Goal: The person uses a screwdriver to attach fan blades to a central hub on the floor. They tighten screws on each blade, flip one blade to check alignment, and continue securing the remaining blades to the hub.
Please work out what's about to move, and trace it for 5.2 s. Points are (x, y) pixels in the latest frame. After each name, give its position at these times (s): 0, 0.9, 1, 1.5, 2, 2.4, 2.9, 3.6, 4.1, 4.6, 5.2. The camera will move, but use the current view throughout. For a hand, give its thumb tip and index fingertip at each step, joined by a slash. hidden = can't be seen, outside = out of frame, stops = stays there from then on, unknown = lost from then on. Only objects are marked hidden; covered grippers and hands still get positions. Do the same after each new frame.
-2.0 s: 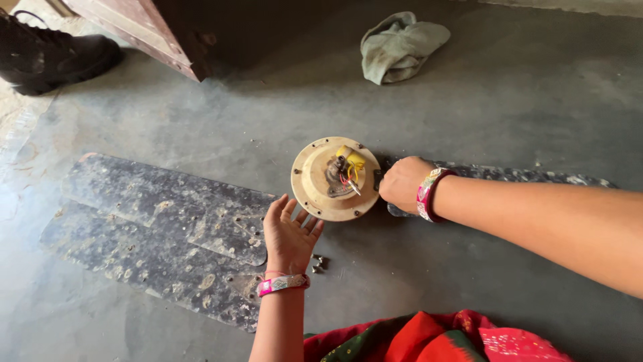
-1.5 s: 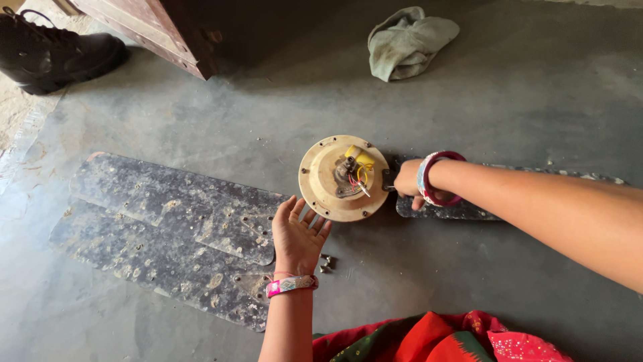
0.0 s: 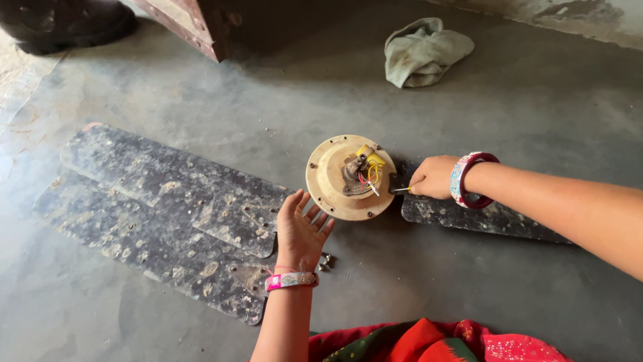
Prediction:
yellow-handled screwdriver: (408, 189) (402, 189) (402, 188) (402, 187) (416, 188) (413, 191) (408, 190) (408, 191) hidden hidden (426, 183)
left hand: (298, 193)/(314, 189) (303, 190)/(319, 186) (304, 190)/(319, 186) (304, 191)/(321, 186) (302, 192)/(319, 187) (305, 193)/(325, 188) (308, 192)/(327, 187) (305, 191)/(324, 186) (302, 193)/(324, 189) stops
right hand: (416, 190)/(415, 191) (423, 192)/(423, 190) (424, 191)/(423, 188) (421, 184)/(422, 181) (418, 189)/(416, 195) (418, 190)/(413, 199) (426, 191)/(431, 198) (437, 195)/(422, 186) (426, 187)/(413, 179) (420, 190)/(418, 186) (431, 183)/(430, 181)

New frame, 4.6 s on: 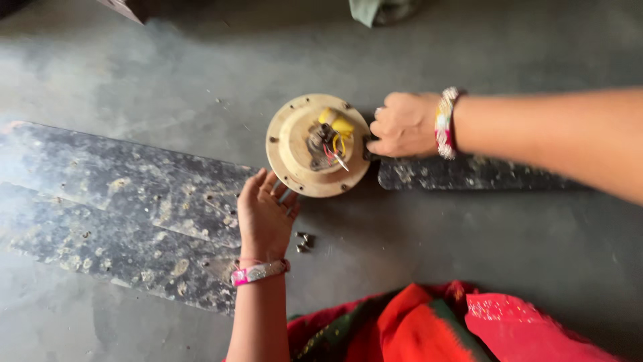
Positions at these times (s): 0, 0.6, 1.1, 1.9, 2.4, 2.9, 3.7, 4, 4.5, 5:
yellow-handled screwdriver: hidden (393, 139) (390, 142) (383, 147) (381, 149) (379, 152) (411, 138) (475, 116) (480, 34) outside
round cream fan motor hub: (318, 146) (320, 143) (321, 142) (318, 143) (318, 144) (313, 146) (330, 158) (324, 159) (331, 168) (408, 176)
dark speckled fan blade: (492, 171) (492, 171) (492, 171) (492, 171) (492, 171) (492, 171) (502, 102) (477, 96) (472, 81) outside
left hand: (259, 171)/(285, 163) (263, 171)/(285, 165) (265, 171)/(285, 164) (263, 173)/(281, 164) (266, 171)/(283, 164) (273, 166)/(278, 160) (313, 194)/(302, 196) (282, 172)/(273, 168) (304, 166)/(286, 158) (342, 178)/(380, 164)
right hand: (388, 148)/(386, 142) (398, 139)/(398, 136) (398, 140)/(399, 139) (389, 146)/(393, 149) (383, 154)/(388, 148) (395, 157)/(394, 152) (402, 141)/(407, 164) (452, 118)/(462, 134) (478, 100)/(482, 109) outside

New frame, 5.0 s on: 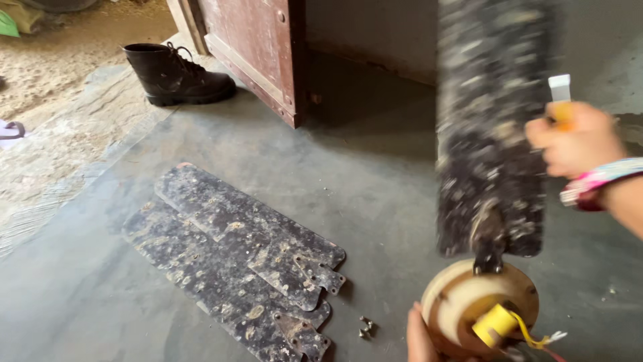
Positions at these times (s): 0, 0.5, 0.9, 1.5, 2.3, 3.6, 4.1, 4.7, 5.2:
yellow-handled screwdriver: (562, 111) (385, 176) (339, 207) (338, 227) (465, 261) (459, 270) (458, 273) (450, 276) (444, 272)
round cream fan motor hub: (481, 312) (487, 313) (470, 294) (478, 268) stops
dark speckled fan blade: (492, 116) (311, 176) (295, 238) (290, 267) (311, 269) stops
left hand: (416, 293)/(453, 292) (445, 309)/(481, 298) (410, 292)/(445, 290) (421, 296)/(441, 302) (408, 293)/(422, 305) (410, 295)/(418, 301) (405, 296)/(419, 306) (395, 295)/(415, 309) (393, 293)/(410, 314)
right hand: (531, 130)/(543, 120) (380, 189)/(375, 171) (340, 220)/(336, 210) (337, 238)/(331, 227) (473, 264)/(466, 258) (465, 265)/(463, 268) (463, 269)/(476, 282) (460, 275)/(463, 278) (458, 268)/(470, 272)

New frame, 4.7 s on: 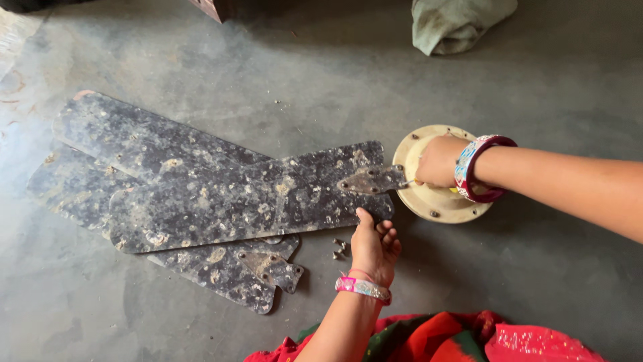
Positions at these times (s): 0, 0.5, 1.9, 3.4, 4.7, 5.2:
yellow-handled screwdriver: (417, 182) (410, 179) hidden hidden (368, 208) (350, 216)
round cream fan motor hub: (442, 174) (442, 174) (432, 178) (427, 192) (433, 197) (433, 194)
dark speckled fan blade: (253, 199) (253, 198) (239, 193) (320, 186) stops
left hand: (359, 208)/(380, 219) (356, 206)/(374, 225) (355, 218)/(359, 227) (384, 206)/(386, 197) (366, 212)/(357, 214) (343, 212)/(345, 229)
right hand: (428, 180)/(430, 182) (425, 174)/(438, 177) (398, 170)/(402, 168) (387, 170)/(379, 171) (390, 174)/(384, 174) (391, 168)/(387, 170)

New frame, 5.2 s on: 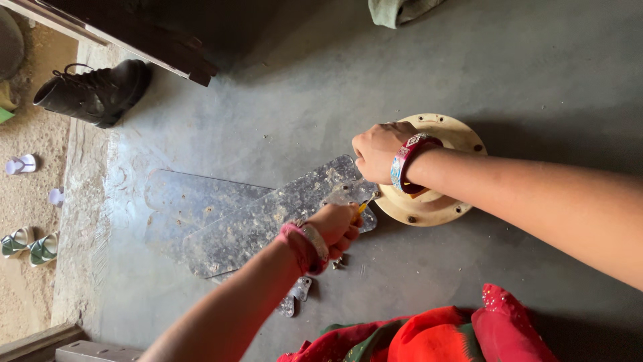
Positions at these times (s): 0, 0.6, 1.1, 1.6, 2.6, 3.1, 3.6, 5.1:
yellow-handled screwdriver: (361, 208) (338, 208) (337, 194) (342, 194) (348, 203) (351, 206) (348, 197) (352, 198)
left hand: (353, 206)/(356, 224) (330, 218)/(325, 211) (332, 203)/(338, 194) (337, 204)/(339, 198) (351, 211)/(344, 210) (347, 202)/(351, 223) (334, 204)/(343, 184) (342, 202)/(339, 213)

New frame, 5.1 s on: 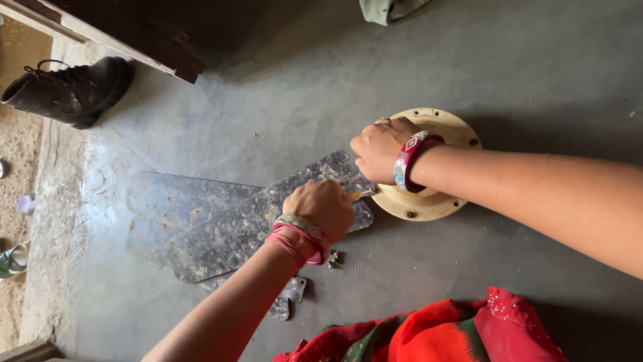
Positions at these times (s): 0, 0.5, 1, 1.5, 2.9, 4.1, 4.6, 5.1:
yellow-handled screwdriver: (356, 195) (348, 201) (351, 192) (356, 195) (346, 188) hidden (358, 194) (342, 204)
left hand: (346, 199)/(342, 210) (340, 212)/(340, 210) (338, 203)/(339, 187) (345, 205)/(340, 205) (339, 197)/(349, 180) (353, 192)/(351, 190) (353, 200)/(346, 204) (336, 197)/(356, 209)
right hand: (362, 161)/(370, 155) (360, 155)/(371, 151) (361, 155)/(370, 152) (361, 157)/(370, 151) (360, 157)/(370, 151) (363, 156)/(372, 150) (365, 155)/(375, 148) (355, 144)/(363, 142)

